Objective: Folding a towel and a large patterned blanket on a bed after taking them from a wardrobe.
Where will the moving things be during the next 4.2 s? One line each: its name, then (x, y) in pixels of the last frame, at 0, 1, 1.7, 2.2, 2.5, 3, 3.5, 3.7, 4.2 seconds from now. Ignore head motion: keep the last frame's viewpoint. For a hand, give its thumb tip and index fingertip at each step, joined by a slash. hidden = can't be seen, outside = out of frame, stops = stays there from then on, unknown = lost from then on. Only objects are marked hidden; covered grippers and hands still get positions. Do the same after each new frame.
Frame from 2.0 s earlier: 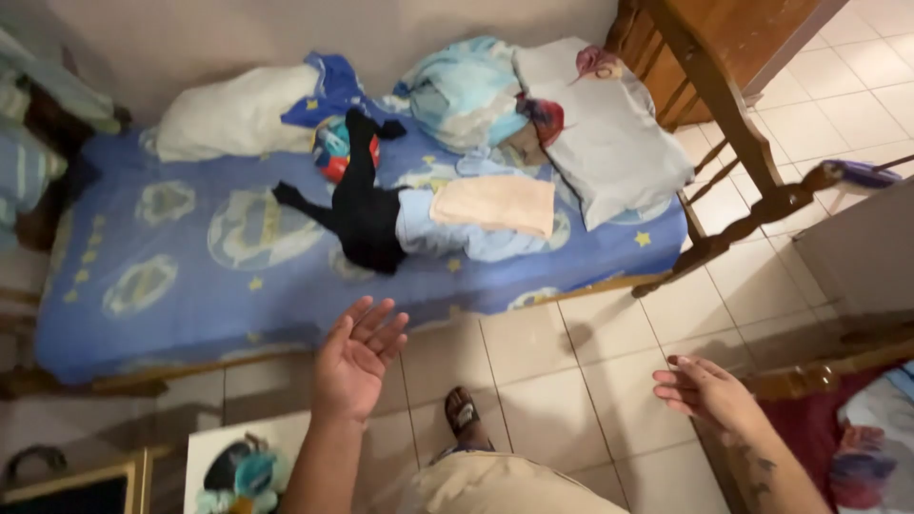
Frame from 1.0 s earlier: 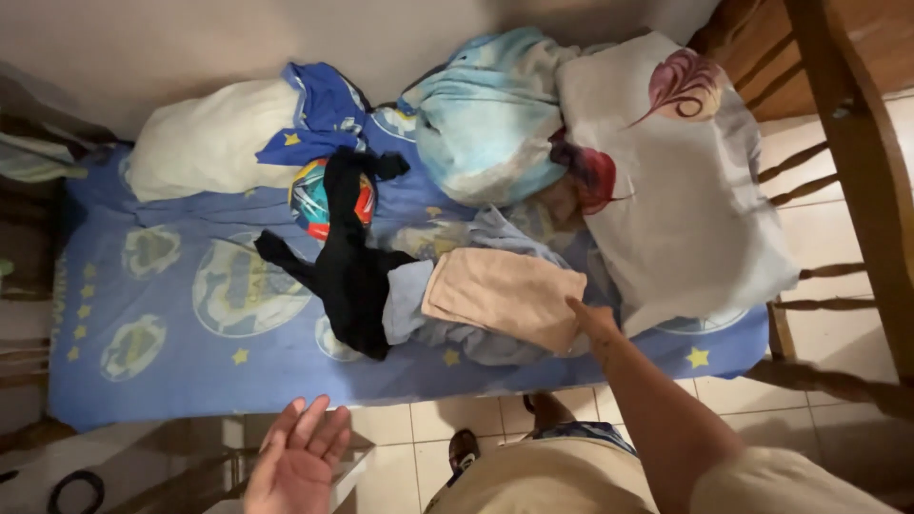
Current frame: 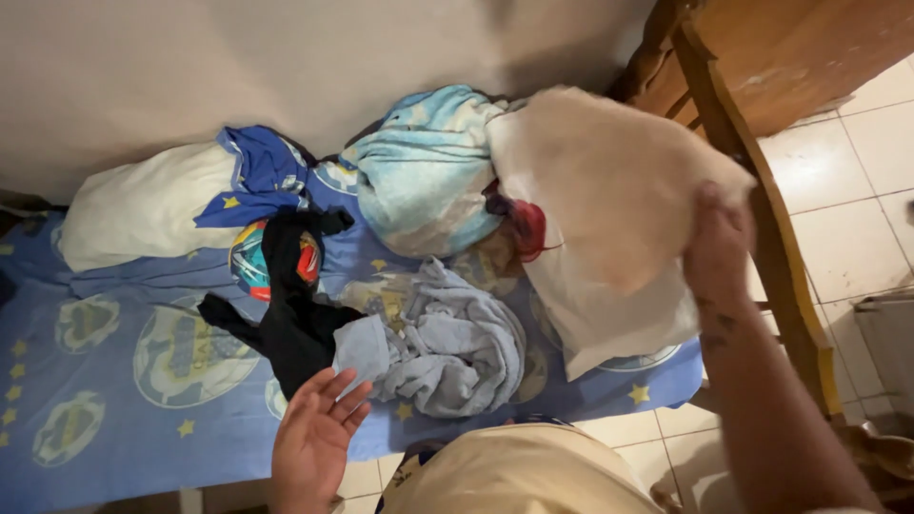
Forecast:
small peach towel: (621, 183) (443, 425) stops
light blue towel: (443, 347) (404, 346) (425, 325) (441, 348) (429, 267) (482, 197) (374, 236) (370, 270) (383, 272)
left hand: (310, 393)/(331, 370) (308, 404)/(319, 401) (331, 258)/(371, 278) (363, 316)/(350, 274) (202, 228)/(219, 210) (143, 183)/(97, 151) (64, 214)/(90, 223) (33, 221)/(25, 214) (65, 272)/(64, 259)
right hand: (698, 199)/(690, 180) (427, 325)/(427, 326) (449, 319)/(462, 310) (451, 295)/(454, 272) (600, 219)/(569, 203) unknown

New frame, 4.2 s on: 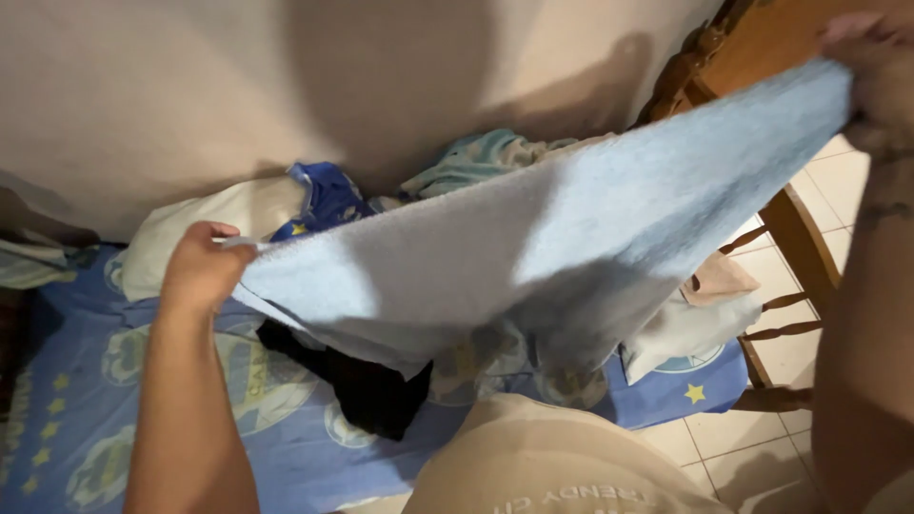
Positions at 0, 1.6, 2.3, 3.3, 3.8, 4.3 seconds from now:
light blue towel: (528, 243) (500, 233) (521, 241) (490, 140) (493, 311) (493, 363)
left hand: (253, 247)/(242, 240) (86, 201)/(80, 215) (546, 258)/(528, 208) (232, 60)/(234, 38) (394, 327)/(400, 322) (425, 387)/(427, 385)

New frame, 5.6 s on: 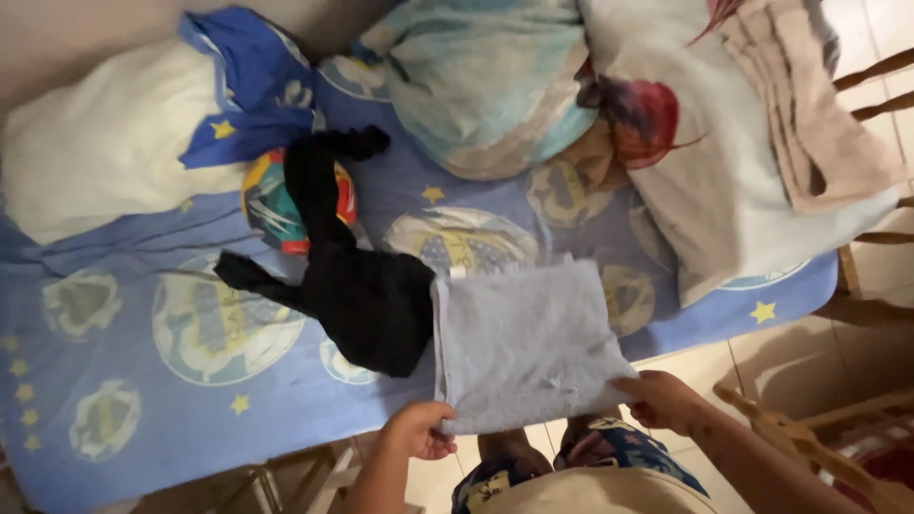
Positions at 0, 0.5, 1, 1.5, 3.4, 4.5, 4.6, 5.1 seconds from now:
light blue towel: (526, 346) (523, 309) (537, 298) (867, 107) (862, 144) stops
large cartoon-patterned blanket: (483, 83) (483, 83) (483, 83) (483, 83) (271, 269) (532, 222) (527, 218) (535, 223)
left hand: (454, 412)/(449, 426) (454, 310)/(421, 309) (500, 291)/(465, 305) (698, 76)/(671, 63) unknown
right hand: (613, 378)/(624, 389) (592, 289)/(622, 277) (590, 270)/(593, 278) outside (341, 322)/(337, 319) (591, 304)/(604, 282) (572, 295)/(576, 277) (488, 332)/(480, 325)

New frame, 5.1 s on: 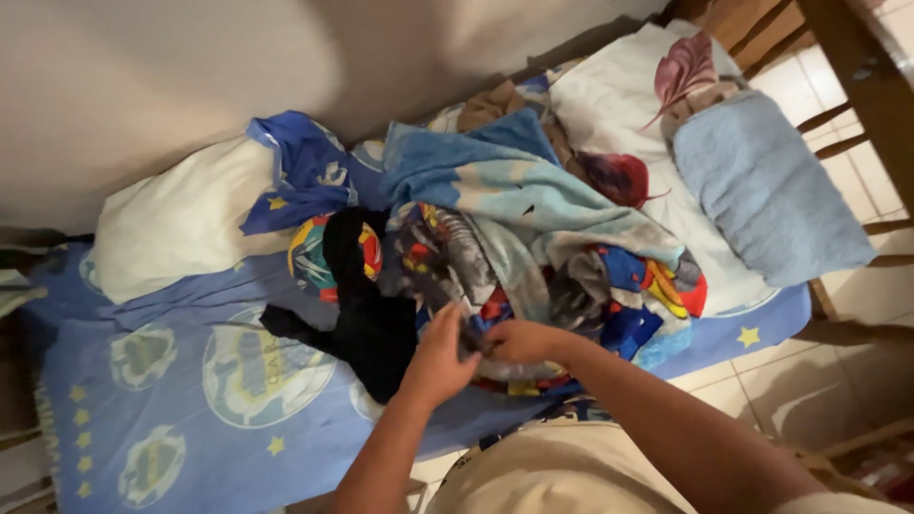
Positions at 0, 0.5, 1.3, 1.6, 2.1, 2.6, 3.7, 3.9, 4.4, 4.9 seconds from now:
large cartoon-patterned blanket: (531, 264) (583, 300) (486, 300) (542, 372) (492, 325) (438, 408) (429, 450) (455, 376) (388, 338) (449, 357)
left hand: (479, 353)/(465, 312) (464, 318)/(470, 309) outside (405, 279)/(303, 211) (174, 204)/(200, 192) (124, 223)/(199, 259) (431, 263)/(395, 203) (328, 246)/(332, 220) outside (281, 313)/(260, 303)
right hand: (496, 354)/(490, 352) (870, 193)/(849, 160) (681, 149)/(682, 136) (578, 135)/(520, 96) (583, 173)/(589, 155) (449, 311)/(465, 279) (400, 292)/(379, 255) (476, 234)/(460, 184) (697, 132)/(685, 117) (643, 157)/(626, 155)

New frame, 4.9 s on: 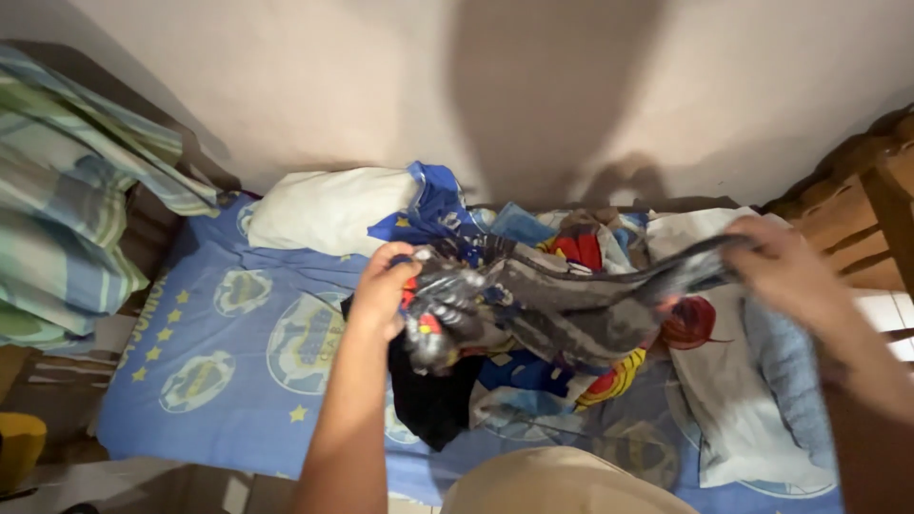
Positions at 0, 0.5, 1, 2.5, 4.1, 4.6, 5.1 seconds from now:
large cartoon-patterned blanket: (550, 314) (538, 319) (514, 330) (524, 403) (446, 372) (557, 434) outside
left hand: (419, 268)/(411, 254) (488, 306)/(488, 292) (467, 317)/(466, 310) outside outside (128, 509)/(111, 508) outside
right hand: (723, 252)/(710, 251) (522, 310)/(526, 309) (539, 335)/(532, 309) (522, 475)/(526, 453) (585, 219)/(572, 218) unknown

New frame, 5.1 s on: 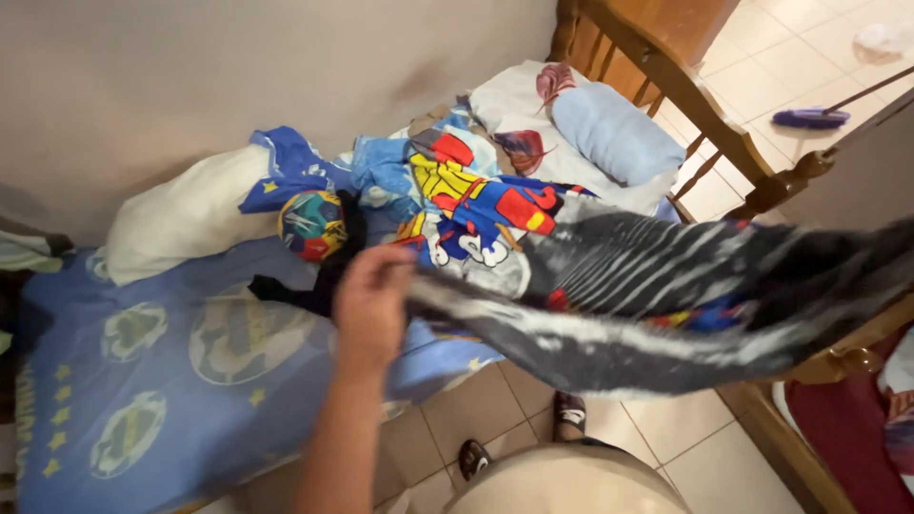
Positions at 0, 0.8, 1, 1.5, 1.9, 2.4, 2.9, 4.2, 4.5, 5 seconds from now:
large cartoon-patterned blanket: (586, 271) (580, 211) (590, 210) (578, 191) (562, 170) (559, 143) (553, 155) (642, 148) (631, 142) (581, 178)
left hand: (408, 264)/(405, 252) (688, 227)/(686, 224) (721, 223)/(711, 201) (737, 213)/(716, 195) (650, 221)/(614, 224) (590, 179)/(570, 200) (623, 209)/(595, 197) (628, 172)/(617, 163) (627, 169)/(616, 171) (583, 226)/(561, 224)
right hand: (845, 211)/(859, 180) (695, 235)/(681, 221) (700, 229)/(698, 226) (723, 202)/(722, 192) (783, 108)/(786, 109) (891, 74)/(898, 72) outside outside outside unknown

